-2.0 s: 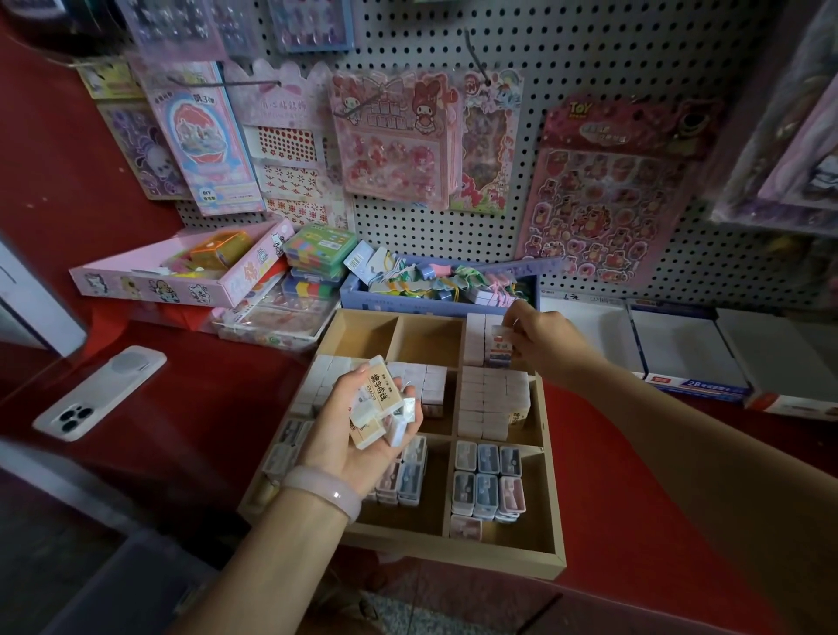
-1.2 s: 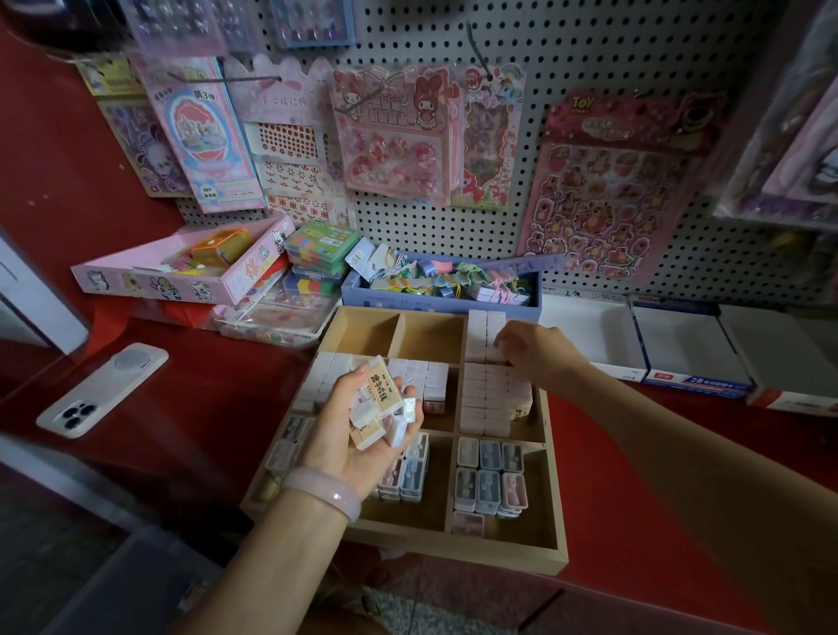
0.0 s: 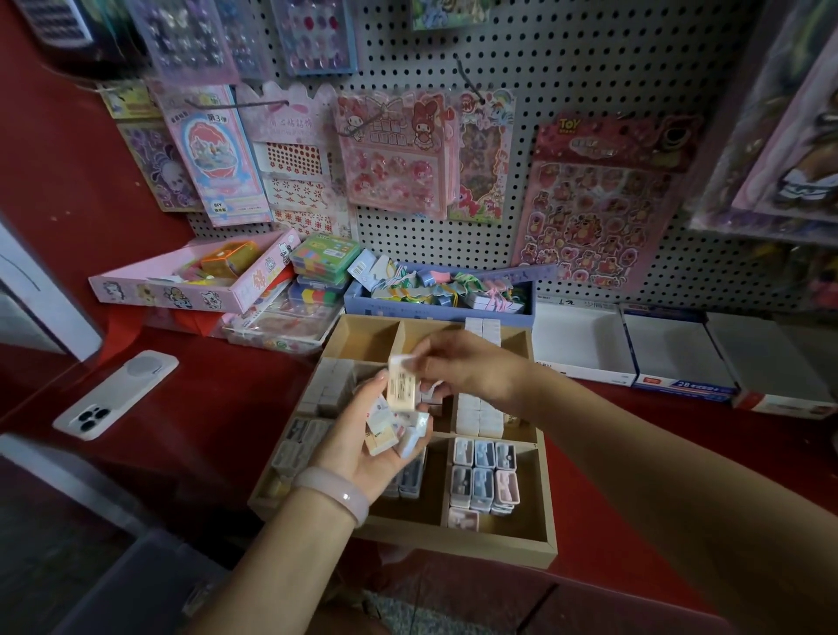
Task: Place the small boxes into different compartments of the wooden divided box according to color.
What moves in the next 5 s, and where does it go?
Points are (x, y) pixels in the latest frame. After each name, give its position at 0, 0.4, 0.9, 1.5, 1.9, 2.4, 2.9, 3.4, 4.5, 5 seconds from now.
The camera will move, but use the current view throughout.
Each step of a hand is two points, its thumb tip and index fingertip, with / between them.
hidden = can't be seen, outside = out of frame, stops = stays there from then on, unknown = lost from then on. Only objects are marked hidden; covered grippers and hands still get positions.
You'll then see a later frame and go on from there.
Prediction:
first handful of small boxed erasers: (393, 427) (338, 426) (359, 429) (380, 436) (380, 442) (327, 446) (198, 461) (211, 468) (329, 406) (365, 402)
beige eraser box: (402, 385) (437, 397) (529, 400) (520, 406) hidden hidden hidden hidden hidden hidden
small white eraser box: hidden hidden hidden (401, 428) (402, 426) (370, 394) (329, 398) (329, 408) hidden hidden
white and blue eraser box: hidden hidden hidden hidden hidden (349, 450) (224, 454) (233, 460) (511, 313) (508, 332)
small white eraser box: hidden hidden hidden hidden hidden hidden (177, 458) (189, 463) (328, 393) (365, 393)
beige eraser box: (381, 441) (327, 442) (347, 446) (367, 455) (369, 460) (318, 463) (192, 477) (204, 484) (330, 419) (366, 416)
left hand: (397, 369)/(416, 377) (330, 370)/(350, 383) (351, 371)/(373, 381) (374, 381)/(396, 393) (374, 386)/(394, 397) (315, 386)/(343, 392) (171, 405)/(202, 417) (188, 411)/(214, 425) (331, 346)/(339, 373) (369, 352)/(380, 371)
right hand: (404, 365)/(408, 370) (439, 389)/(438, 378) (532, 378)/(529, 373) (521, 413)/(517, 394) (406, 405)/(405, 408) (384, 391)/(383, 395) (327, 380)/(340, 383) (327, 403)/(330, 402) (515, 298)/(512, 295) (511, 318)/(510, 317)

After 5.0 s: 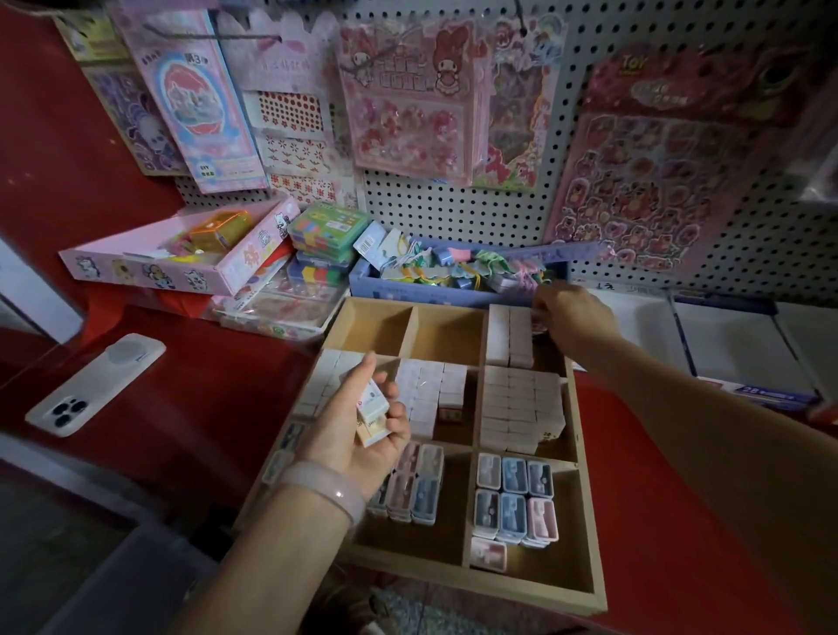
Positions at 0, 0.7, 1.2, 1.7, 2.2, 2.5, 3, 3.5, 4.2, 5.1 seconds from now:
first handful of small boxed erasers: (372, 412) (406, 421) (317, 437) (241, 435) (208, 450) (242, 436) hidden hidden hidden hidden
small white eraser box: (372, 401) (405, 392) (424, 358) (372, 365) hidden hidden hidden hidden hidden hidden
beige eraser box: (373, 429) (407, 437) (317, 437) (242, 433) (209, 448) (250, 434) (490, 335) (562, 426) hidden hidden
red and white eraser box: hidden hidden hidden hidden hidden (218, 440) (313, 423) (401, 427) (416, 432) (446, 406)
left hand: (378, 351)/(390, 375) (382, 351)/(423, 366) (292, 377)/(329, 404) (247, 404)/(253, 410) (210, 422)/(225, 421) (240, 413)/(266, 405) (328, 394)/(342, 395) (408, 395)/(411, 407) (415, 427)/(438, 410) (295, 430)/(323, 421)
right hand: (544, 307)/(543, 305) (403, 406)/(396, 382) (419, 344)/(425, 342) (376, 342)/(375, 340) (371, 355)/(356, 338) (286, 376)/(289, 365) (493, 326)/(496, 312) (552, 423)/(563, 416) (498, 433)/(489, 402) (436, 401)/(441, 374)

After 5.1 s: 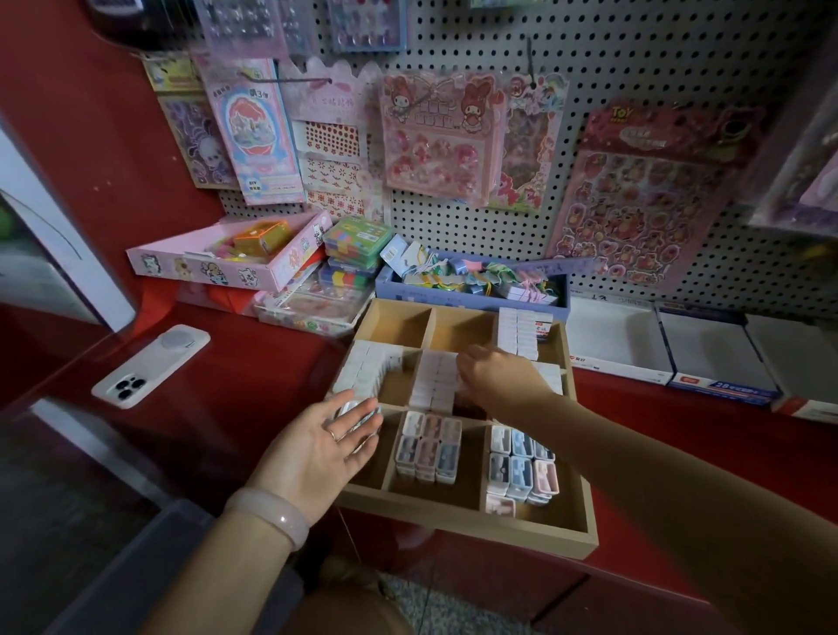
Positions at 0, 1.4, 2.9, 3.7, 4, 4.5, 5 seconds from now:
second handful of small boxed erasers: hidden (202, 571) (162, 590) (37, 556) (142, 500) (402, 399) (456, 341)
left hand: (345, 394)/(367, 388) (188, 603)/(182, 606) (148, 588)/(178, 579) (47, 533)/(104, 499) (99, 506)/(204, 422) (394, 381)/(425, 338) (448, 308)/(464, 308)
right hand: (455, 382)/(459, 361) (184, 634)/(193, 609) outside (69, 508)/(85, 502) (180, 435)/(189, 398) (432, 318)/(417, 320) (593, 266)/(588, 268)

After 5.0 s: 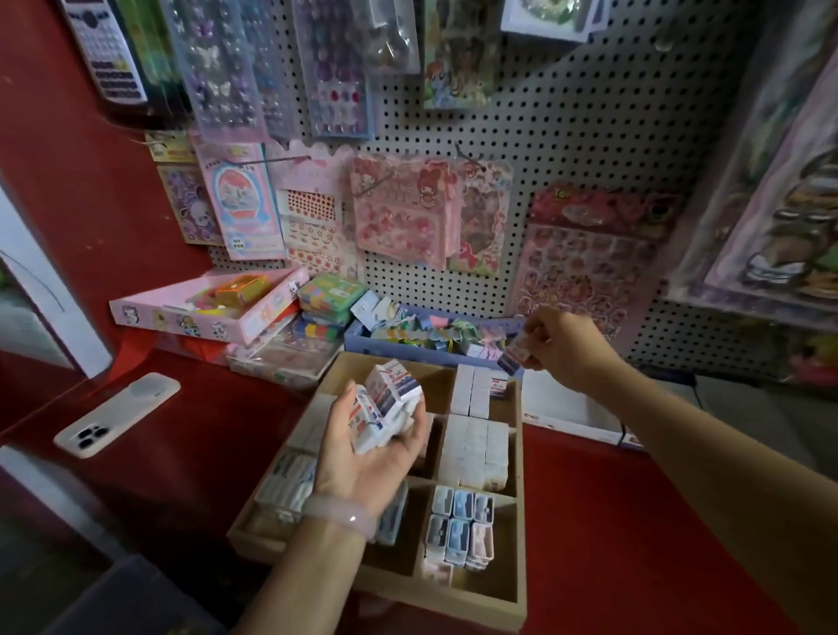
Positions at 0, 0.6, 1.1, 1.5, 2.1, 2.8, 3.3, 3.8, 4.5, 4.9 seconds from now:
second handful of small boxed erasers: (384, 406) (394, 389) (427, 396) (420, 397) (408, 401) (415, 414) (397, 413) (380, 414) (358, 425) (358, 437)
white and blue eraser box: (515, 354) (500, 382) (499, 382) (497, 383) hidden hidden hidden hidden hidden hidden
white and blue eraser box: hidden hidden (452, 384) (512, 357) (498, 386) hidden hidden hidden hidden hidden
white and blue eraser box: hidden hidden hidden (428, 389) (415, 391) (427, 403) (515, 375) (497, 388) hidden hidden
left hand: (370, 377)/(400, 372) (388, 374)/(418, 370) (428, 374)/(456, 376) (419, 377)/(446, 378) (404, 383)/(432, 378) (411, 378)/(436, 381) (388, 382)/(412, 385) (370, 376)/(397, 387) (326, 376)/(385, 396) (330, 389)/(378, 403)
right hand: (529, 333)/(526, 334) (507, 378)/(504, 365) (437, 366)/(446, 385) (506, 349)/(511, 341) (513, 386)/(504, 364) (416, 392)/(418, 386) (514, 360)/(518, 354) (507, 388)/(505, 379) (375, 445)/(358, 425) (366, 420)/(362, 404)

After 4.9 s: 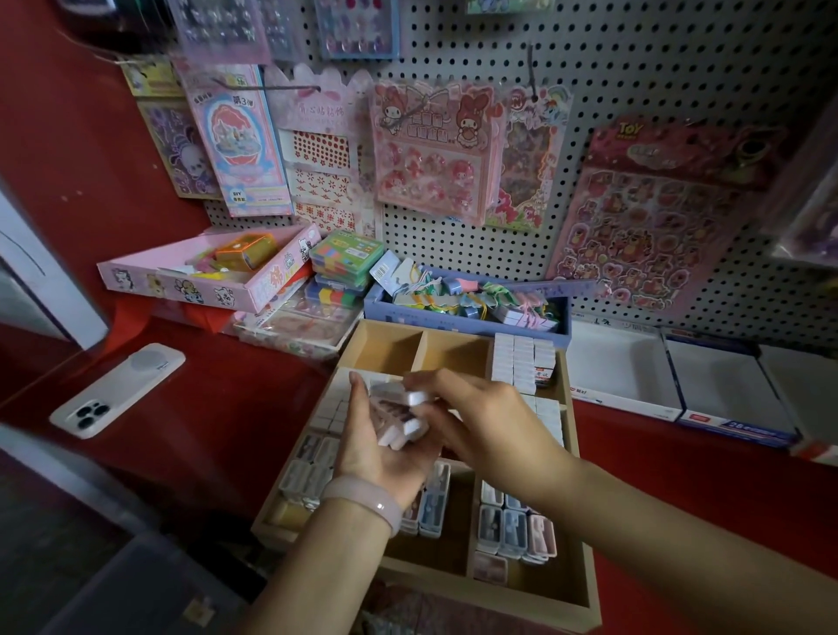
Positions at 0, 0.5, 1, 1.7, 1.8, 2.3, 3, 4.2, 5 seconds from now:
second handful of small boxed erasers: (397, 420) (414, 404) (424, 406) (444, 414) (438, 419) (432, 410) (426, 414) (425, 417) (309, 436)
white and blue eraser box: (403, 394) (555, 330) (544, 360) hidden hidden hidden hidden hidden hidden
white and blue eraser box: hidden (415, 410) (424, 412) (448, 420) (452, 422) (575, 340) (545, 360) hidden hidden
beige eraser box: hidden hidden hidden hidden hidden hidden hidden (430, 412) (320, 426)
left hand: (361, 366)/(418, 381) (378, 353)/(423, 366) (391, 354)/(434, 368) (416, 365)/(458, 371) (419, 364)/(469, 369) (411, 361)/(444, 378) (410, 370)/(437, 380) (407, 370)/(436, 380) (293, 386)/(328, 404)
right hand: (415, 406)/(405, 384) (570, 316)/(564, 315) (550, 356)/(551, 354) (443, 411)/(431, 373) (440, 432)/(425, 387) (573, 325)/(590, 350) (544, 376)/(558, 354) (502, 363)/(495, 331) (447, 370)/(435, 345)

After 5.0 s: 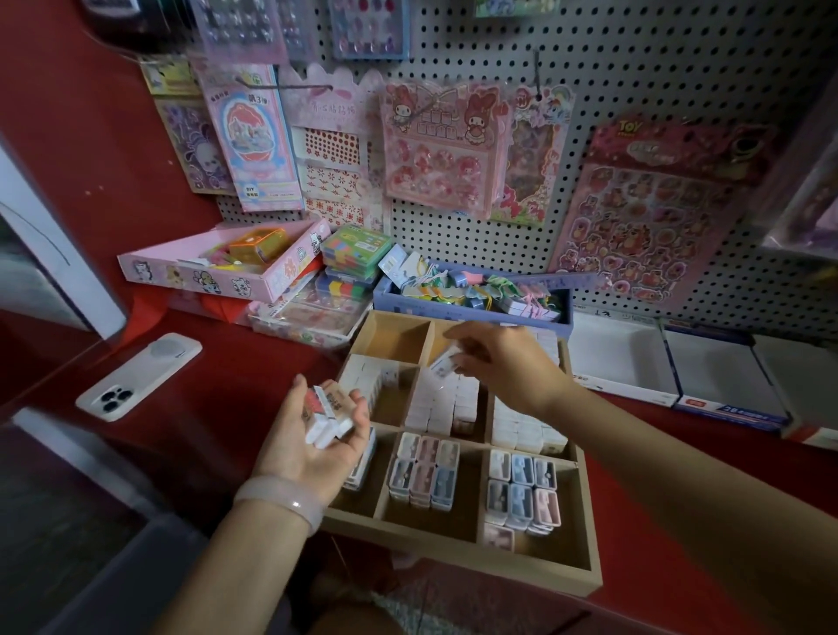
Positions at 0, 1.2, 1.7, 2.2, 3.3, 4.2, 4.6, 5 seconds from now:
second handful of small boxed erasers: (327, 414) (333, 412) (412, 411) (418, 424) (366, 452) (286, 425) (324, 411) (399, 402)
beige eraser box: (338, 405) (355, 388) (580, 433) (557, 441) hidden hidden hidden hidden
small white eraser box: hidden hidden hidden hidden (402, 435) (382, 377) hidden hidden
white and blue eraser box: hidden hidden hidden hidden (374, 441) (297, 416) (334, 396) (484, 345)
left hand: (312, 368)/(345, 384) (319, 365)/(357, 370) (407, 359)/(435, 373) (417, 370)/(444, 384) (366, 402)/(408, 402) (271, 384)/(307, 376) (303, 370)/(342, 359) (402, 361)/(423, 348)
right hand: (455, 354)/(444, 331) (361, 398)/(337, 380) (579, 411)/(575, 403) (551, 452)/(566, 449) (414, 459)/(409, 443) (383, 370)/(382, 356) (334, 446)/(344, 403) (501, 342)/(502, 342)

